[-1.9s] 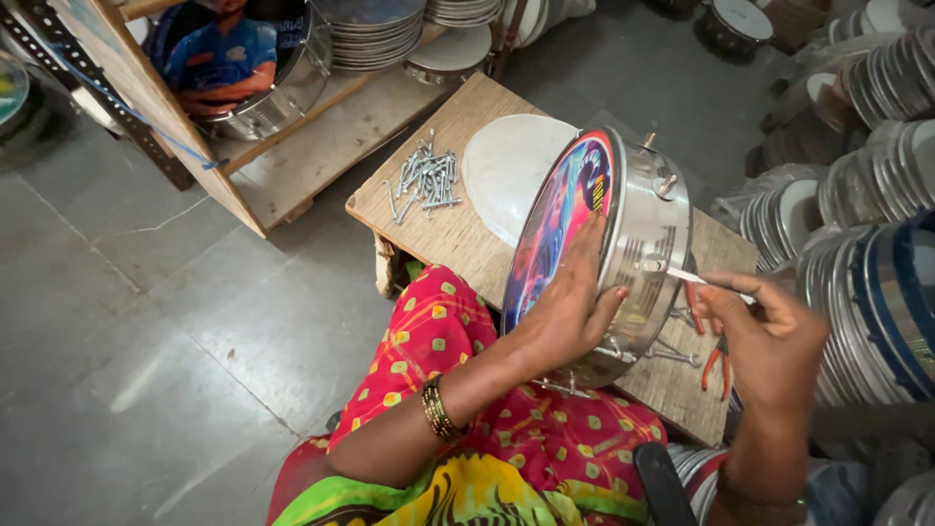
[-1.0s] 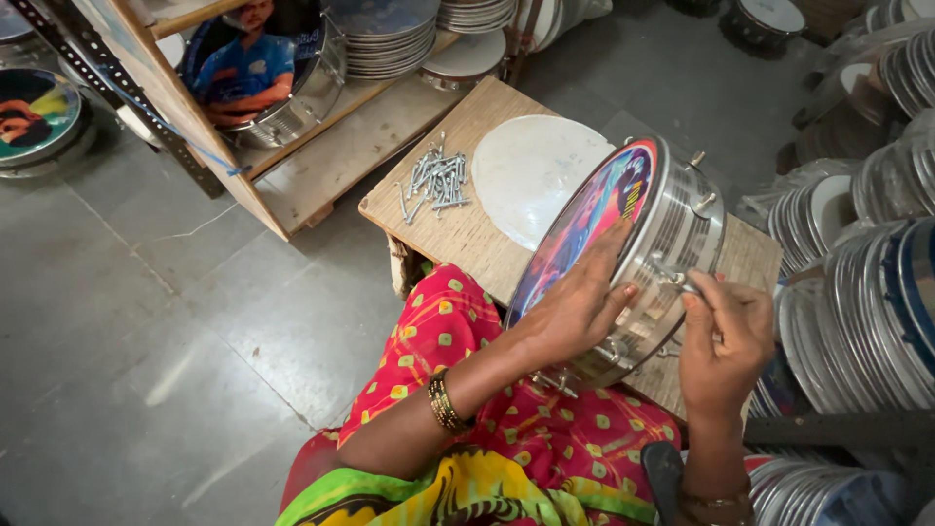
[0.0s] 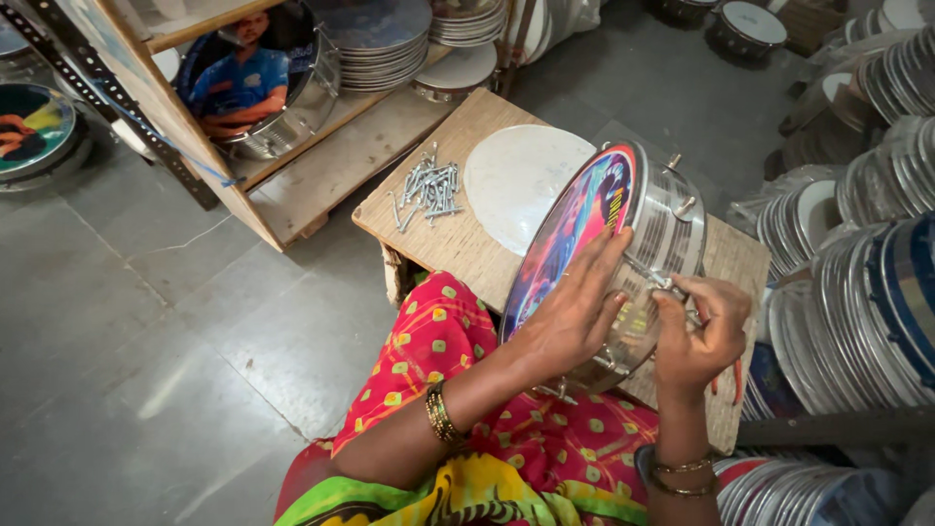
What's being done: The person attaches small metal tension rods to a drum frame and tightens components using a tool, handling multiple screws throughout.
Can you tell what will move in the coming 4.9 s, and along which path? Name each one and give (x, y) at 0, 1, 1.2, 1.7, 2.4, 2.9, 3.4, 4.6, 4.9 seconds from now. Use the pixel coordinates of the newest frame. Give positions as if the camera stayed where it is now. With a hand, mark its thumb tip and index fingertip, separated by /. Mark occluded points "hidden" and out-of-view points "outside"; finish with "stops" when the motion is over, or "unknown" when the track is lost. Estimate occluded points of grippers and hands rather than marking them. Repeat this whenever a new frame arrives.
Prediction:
steel drum with colourful printed head: (606, 269) (609, 266) (612, 265) (620, 272) (634, 288) (631, 285) (619, 271) (608, 257) (604, 257)
flat metal tension hook rod: (649, 273) (647, 285) (638, 283) (653, 293) (665, 327) (653, 326) (629, 299) (605, 280) (597, 274)
left hand: (623, 299)/(621, 229) (622, 305)/(615, 235) (617, 307)/(599, 228) (621, 315)/(618, 244) (630, 347)/(643, 280) (622, 342)/(629, 279) (596, 322)/(598, 261) (575, 306)/(566, 246) (572, 302)/(559, 240)
right hand: (661, 292)/(685, 287) (680, 303)/(683, 292) (678, 312)/(686, 303) (684, 323)/(695, 317) (716, 356)/(767, 330) (723, 343)/(775, 314) (659, 328)/(671, 320) (639, 297)/(649, 293) (622, 301)/(642, 289)

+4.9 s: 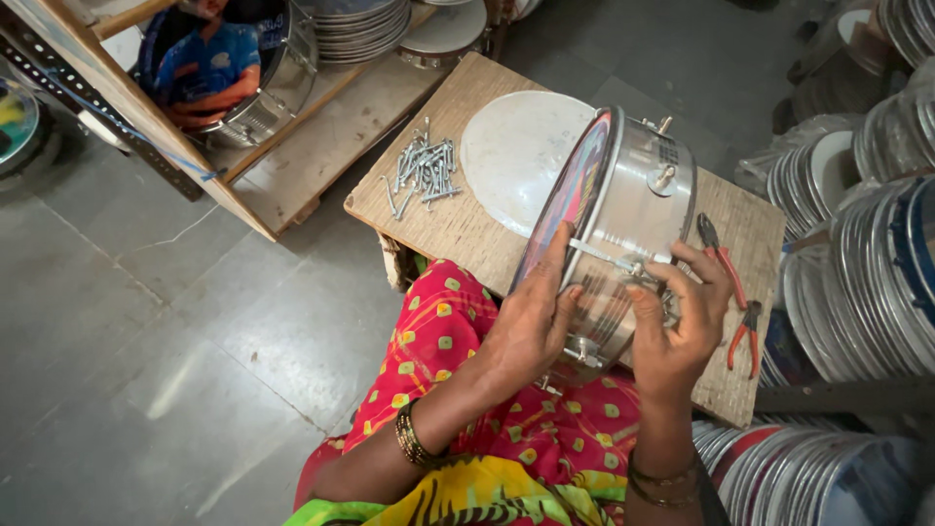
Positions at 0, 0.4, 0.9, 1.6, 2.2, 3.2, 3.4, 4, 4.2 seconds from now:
steel drum with colourful printed head: (608, 238) (616, 237) (614, 240) (622, 244) (625, 243) (641, 240) (631, 251) (613, 277) (606, 280)
flat metal tension hook rod: (602, 256) (608, 262) (604, 254) (602, 254) (598, 285) (609, 290) (607, 296) (611, 336) (608, 340)
flat metal tension hook rod: hidden hidden hidden hidden hidden hidden (730, 280) (677, 199) (671, 207)
left hand: (576, 289)/(558, 223) (580, 296)/(566, 229) (577, 289)/(560, 222) (577, 289)/(562, 222) (596, 225)/(584, 165) (610, 225)/(602, 174) (606, 234)/(600, 179) (618, 277)/(615, 212) (617, 282)/(613, 217)
right hand: (630, 284)/(651, 269) (638, 281)/(659, 274) (628, 286)/(654, 271) (634, 274)/(651, 268) (746, 278)/(742, 277) (696, 317)/(702, 313) (718, 293)/(741, 273) (657, 211)/(671, 146) (652, 230)/(654, 168)

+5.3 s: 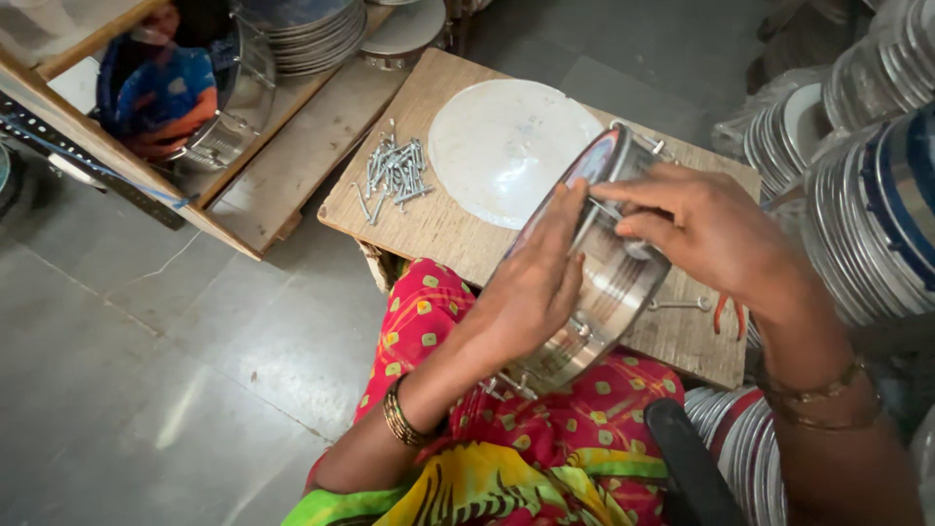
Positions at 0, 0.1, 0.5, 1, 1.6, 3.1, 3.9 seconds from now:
steel drum with colourful printed head: (581, 260) (581, 258) (596, 241) (600, 226) (576, 242) (554, 247) (566, 246)
flat metal tension hook rod: (577, 326) (575, 321) (568, 307) (575, 290) (561, 297) (564, 310) (572, 312)
flat metal tension hook rod: (608, 209) (606, 206) (602, 198) (597, 180) (579, 188) (575, 198) (586, 201)
small metal tension bolt: hidden hidden hidden hidden (668, 275) (635, 216) (643, 219)
left hand: (578, 256)/(572, 179) (583, 237)/(557, 162) (581, 218)/(564, 163) (581, 197)/(561, 144) (562, 203)/(538, 153) (556, 218)/(527, 171) (569, 220)/(538, 167)
right hand: (620, 234)/(598, 189) (615, 228)/(593, 183) (695, 173)/(691, 148) (655, 288)/(658, 284) (663, 273)/(671, 269) (637, 220)/(640, 212) (643, 222)/(650, 218)

